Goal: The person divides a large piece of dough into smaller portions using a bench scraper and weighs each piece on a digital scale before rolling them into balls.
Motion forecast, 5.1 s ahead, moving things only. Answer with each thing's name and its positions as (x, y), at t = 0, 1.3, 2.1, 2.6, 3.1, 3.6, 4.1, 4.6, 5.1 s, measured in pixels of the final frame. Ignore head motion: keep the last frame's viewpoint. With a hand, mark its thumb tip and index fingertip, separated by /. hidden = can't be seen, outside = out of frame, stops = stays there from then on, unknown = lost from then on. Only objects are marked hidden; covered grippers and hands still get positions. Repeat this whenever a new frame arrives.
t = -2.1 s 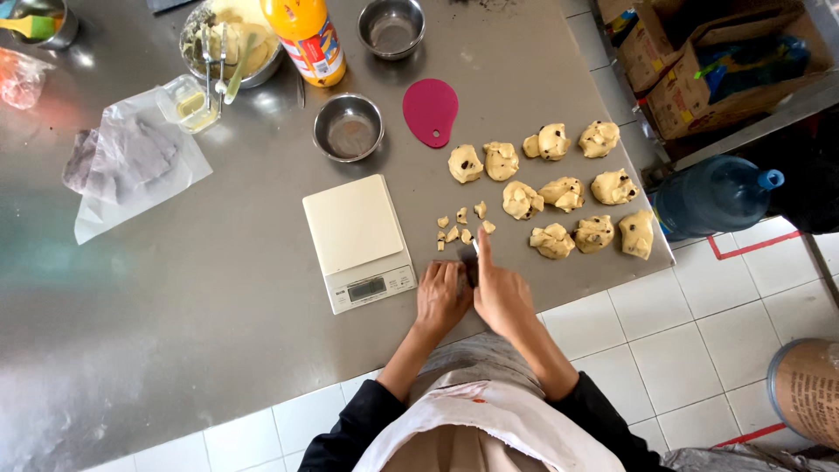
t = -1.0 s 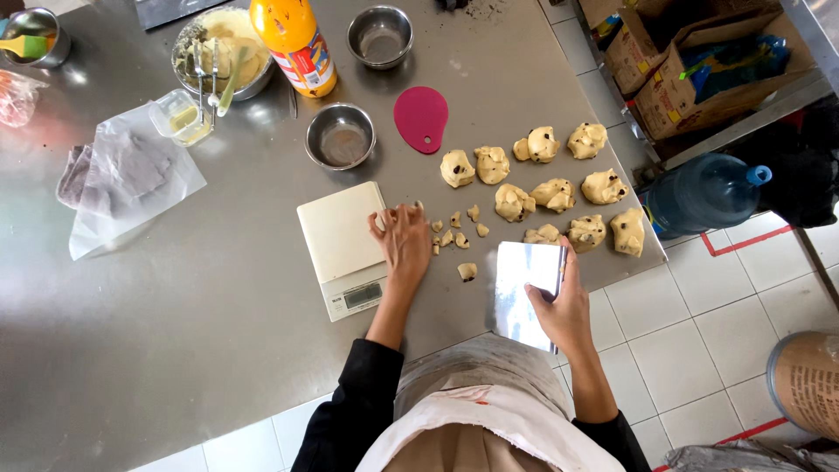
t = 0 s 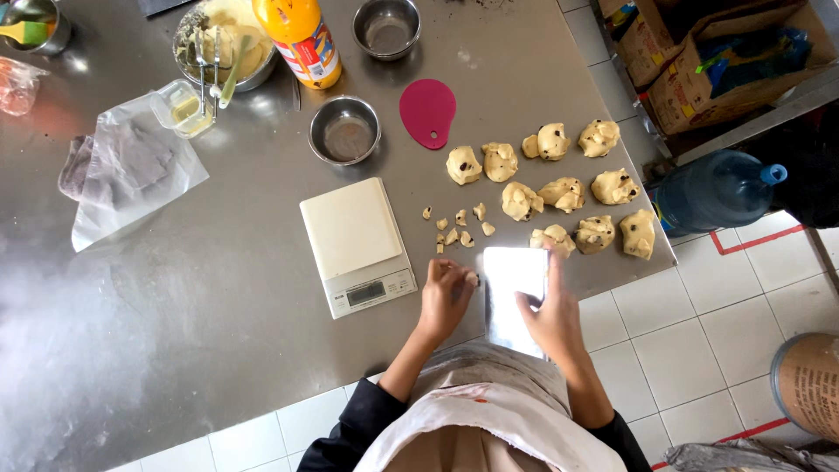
metal bench scraper: (515, 296) (532, 292) (510, 300) (474, 290) (569, 296) (630, 305) (627, 282) (692, 296) (715, 316)
left hand: (472, 281)/(469, 269) (426, 238)/(426, 230) (465, 286)/(465, 279) (458, 293)/(457, 285) (475, 228)/(466, 218) (517, 263)/(517, 239) (463, 243)/(446, 236) (613, 241)/(608, 226) (648, 265)/(662, 224)
right hand: (515, 291)/(549, 239) (533, 283)/(579, 236) (511, 298)/(542, 246) (482, 295)/(498, 239) (573, 288)/(616, 251) (637, 298)/(691, 276) (632, 274)/(683, 246) (698, 288)/(762, 273) (720, 314)/(785, 306)

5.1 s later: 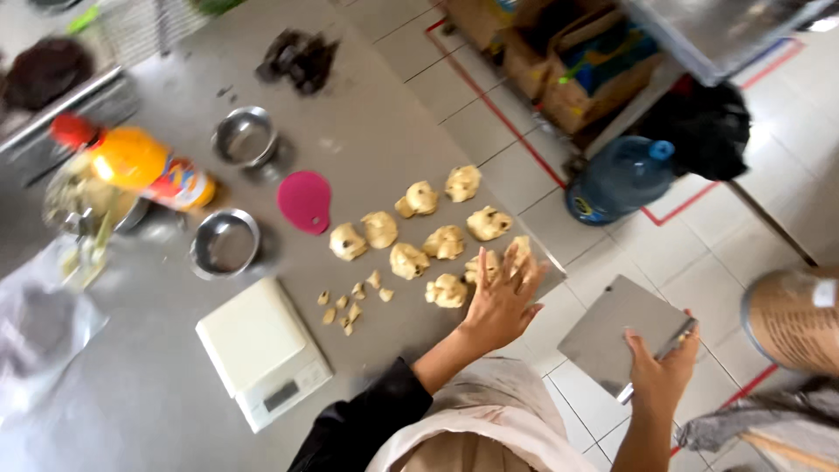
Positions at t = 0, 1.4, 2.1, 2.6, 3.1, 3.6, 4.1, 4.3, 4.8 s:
metal bench scraper: (625, 336) (612, 303) (578, 284) (594, 293) (591, 291) (591, 295) (587, 296) (584, 293) (592, 297)
left hand: (539, 305)/(539, 264) (459, 257)/(455, 251) (372, 296)/(368, 276) (411, 267)/(400, 238) (339, 212)/(333, 203) (332, 200)/(329, 188) (338, 245)/(345, 232) (354, 234)/(339, 212) (368, 266)/(358, 251)
right hand: (627, 333)/(685, 312) (615, 296)/(662, 268) (577, 279)/(613, 244) (593, 286)/(634, 252) (590, 285)/(633, 252) (590, 288)/(630, 254) (586, 288)/(625, 252) (583, 285)/(621, 252) (592, 289)/(630, 257)

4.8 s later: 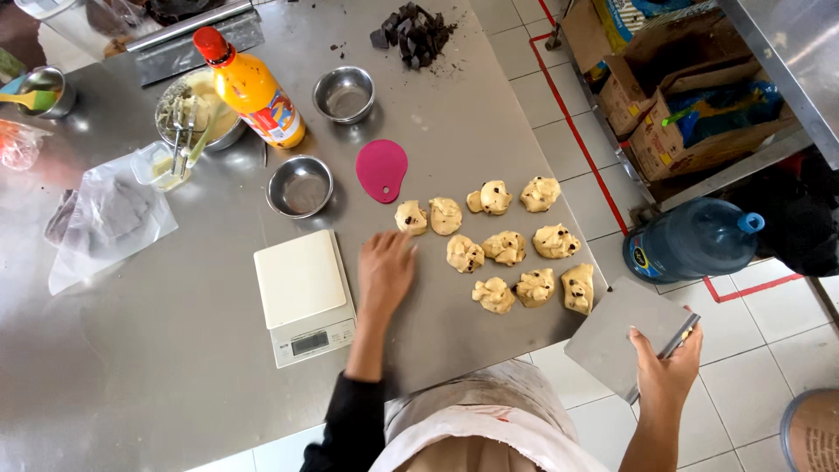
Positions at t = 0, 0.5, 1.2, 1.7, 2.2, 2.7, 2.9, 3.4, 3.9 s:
metal bench scraper: (629, 338) (623, 330) (628, 335) (651, 350) (648, 333) (591, 321) (512, 325) (450, 320) (523, 324)
small dough bit with chocolate chip: (370, 265) (370, 265) (370, 265) (370, 265) (370, 265) (422, 309) hidden hidden hidden
left hand: (414, 248)/(409, 230) (380, 288)/(378, 276) (408, 264)/(404, 250) (517, 205)/(520, 188) (422, 234)/(417, 225) (442, 308)/(434, 297) (436, 299)/(435, 294) (425, 310)/(422, 305) (446, 275)/(439, 269)
right hand: (632, 329)/(681, 308) (624, 322)/(672, 299) (630, 327)/(679, 306) (655, 343)/(708, 326) (648, 327)/(692, 311) (593, 313)/(629, 284) (513, 317)/(536, 271) (456, 320)/(447, 264) (521, 315)/(542, 264)

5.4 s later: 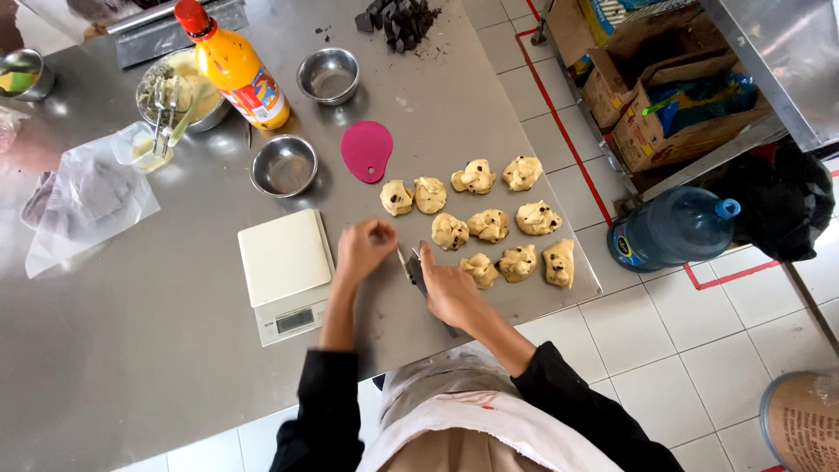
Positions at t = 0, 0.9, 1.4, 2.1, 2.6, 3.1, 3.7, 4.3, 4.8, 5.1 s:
metal bench scraper: (422, 279) (438, 296) (442, 298) (456, 303) (538, 289) (599, 323) (565, 315) (293, 262) (245, 263) (206, 257)
left hand: (393, 238)/(389, 233) (410, 278)/(407, 255) (409, 222)/(405, 209) (423, 289)/(417, 263) (461, 193)/(452, 189) (483, 188)/(486, 184) (448, 218)/(444, 212) (230, 348)/(224, 344) (247, 309)/(216, 293) (227, 283)/(193, 268)
right hand: (437, 288)/(428, 238) (444, 295)/(445, 245) (447, 302)/(448, 249) (454, 295)/(467, 248) (539, 282)/(560, 257) (595, 314)/(620, 292) (564, 307)/(589, 285) (298, 250)/(318, 230) (257, 256)/(286, 232) (277, 246)/(288, 214)

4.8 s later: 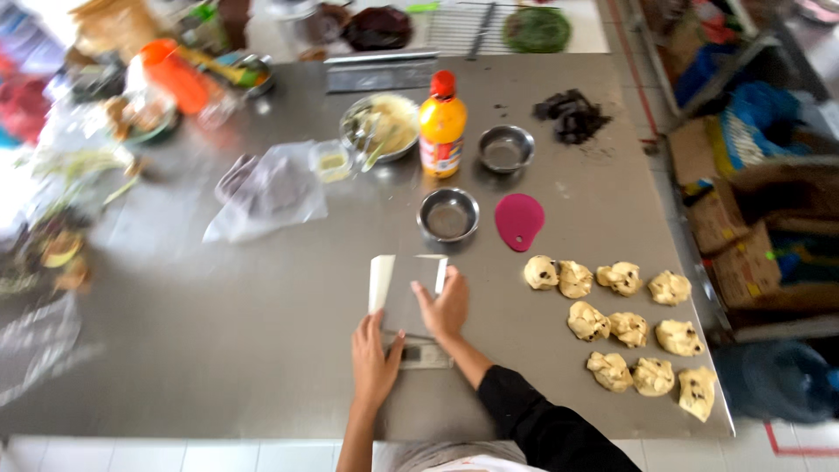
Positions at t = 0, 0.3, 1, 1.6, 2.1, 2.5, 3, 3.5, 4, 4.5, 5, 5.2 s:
metal bench scraper: (416, 291) (380, 276) stops
chocolate chip dough portion: (540, 273) (540, 273) (523, 345) (575, 380) (555, 363) (551, 362) (549, 389) (548, 420) (559, 391) (539, 362) (548, 387) (552, 398)
chocolate chip dough portion: (574, 279) (574, 279) (574, 279) (506, 372) (496, 368) (490, 381) (483, 398) (476, 415) (471, 395) (484, 366) (463, 389) (455, 399)
left hand: (401, 334)/(378, 311) (387, 304)/(362, 281) (556, 296)/(570, 263) (526, 370)/(512, 340) (512, 359)/(509, 351) (507, 371)/(505, 361) (512, 398)/(511, 380) (489, 423)/(487, 404) (484, 403)/(486, 377) (502, 369)/(498, 351) (503, 393)/(498, 382) (463, 407)/(461, 387)
right hand: (414, 285)/(444, 269) (451, 284)/(474, 258) (509, 343)/(527, 318) (559, 363)/(575, 349) (544, 357)/(554, 346) (535, 359)/(543, 353) (521, 392)/(529, 378) (531, 416)/(538, 404) (540, 381)/(553, 363) (523, 356)/(539, 343) (514, 380)/(523, 365) (540, 399)/(551, 380)

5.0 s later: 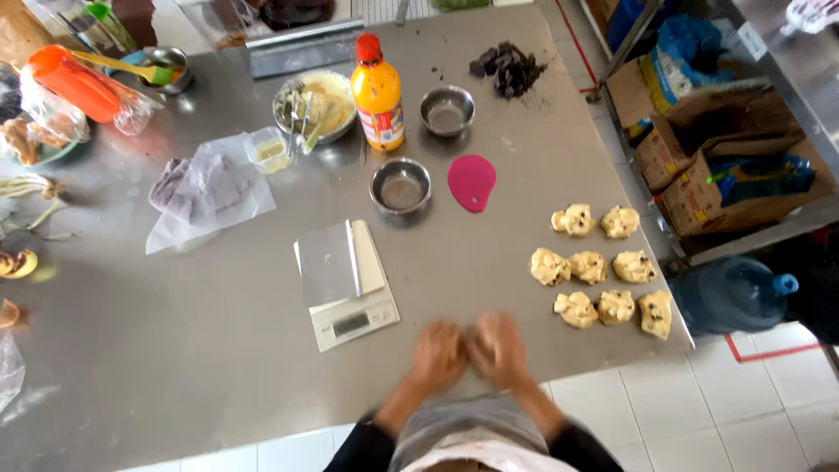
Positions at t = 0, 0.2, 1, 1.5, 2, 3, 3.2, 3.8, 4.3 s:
chocolate chip dough portion: (509, 344) (514, 353) (508, 368) (516, 334) (505, 318) (510, 337) (511, 341) (501, 313) hidden
chocolate chip dough portion: (430, 361) (423, 372) (429, 382) (426, 371) (429, 349) (457, 347) (428, 368) hidden hidden
left hand: (465, 357)/(459, 348) (431, 378)/(426, 359) (439, 385)/(436, 362) (434, 372)/(428, 360) (443, 348)/(430, 327) (470, 339)/(461, 328) (438, 369)/(428, 353) (458, 314)/(448, 307) (464, 330)/(456, 325)
right hand: (475, 343)/(480, 327) (501, 356)/(508, 336) (491, 363)/(497, 351) (495, 330)/(503, 316) (489, 318)/(500, 299) (478, 337)/(480, 321) (493, 341)/(495, 324) (483, 319)/(487, 301) (475, 338)/(480, 324)

